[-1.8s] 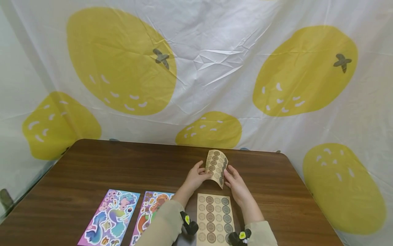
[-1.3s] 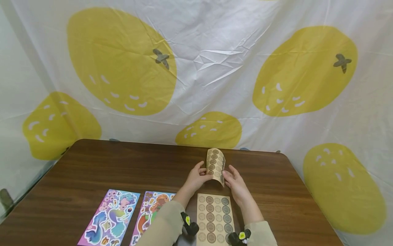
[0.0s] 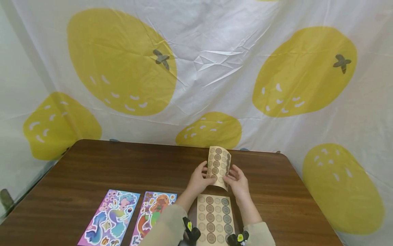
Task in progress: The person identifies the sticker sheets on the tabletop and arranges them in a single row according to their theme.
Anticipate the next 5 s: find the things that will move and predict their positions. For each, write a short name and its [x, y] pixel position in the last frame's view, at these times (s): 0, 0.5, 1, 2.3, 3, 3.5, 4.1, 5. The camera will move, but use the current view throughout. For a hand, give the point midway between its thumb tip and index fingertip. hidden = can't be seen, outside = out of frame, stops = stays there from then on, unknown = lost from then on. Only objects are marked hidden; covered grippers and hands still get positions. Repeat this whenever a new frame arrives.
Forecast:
tan sheet of round stickers: [219, 167] [221, 168] [221, 170] [223, 172] [229, 178] [234, 184] [239, 193] [247, 202]
left hand: [213, 167] [213, 166] [212, 166] [212, 165] [216, 169] [221, 175] [224, 181] [232, 190]
right hand: [229, 168] [230, 167] [232, 167] [236, 168] [242, 173] [247, 178] [251, 185] [259, 193]

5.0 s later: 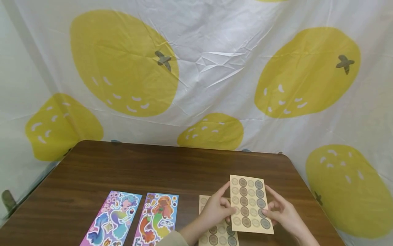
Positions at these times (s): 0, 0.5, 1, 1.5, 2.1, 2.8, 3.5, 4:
tan sheet of round stickers: [250, 204] [254, 209] [257, 214] [259, 217] [259, 221] stops
left hand: [234, 191] [238, 196] [241, 201] [242, 204] [243, 206] [243, 209] stops
right hand: [262, 194] [266, 199] [270, 204] [271, 206] [269, 207] [269, 210] stops

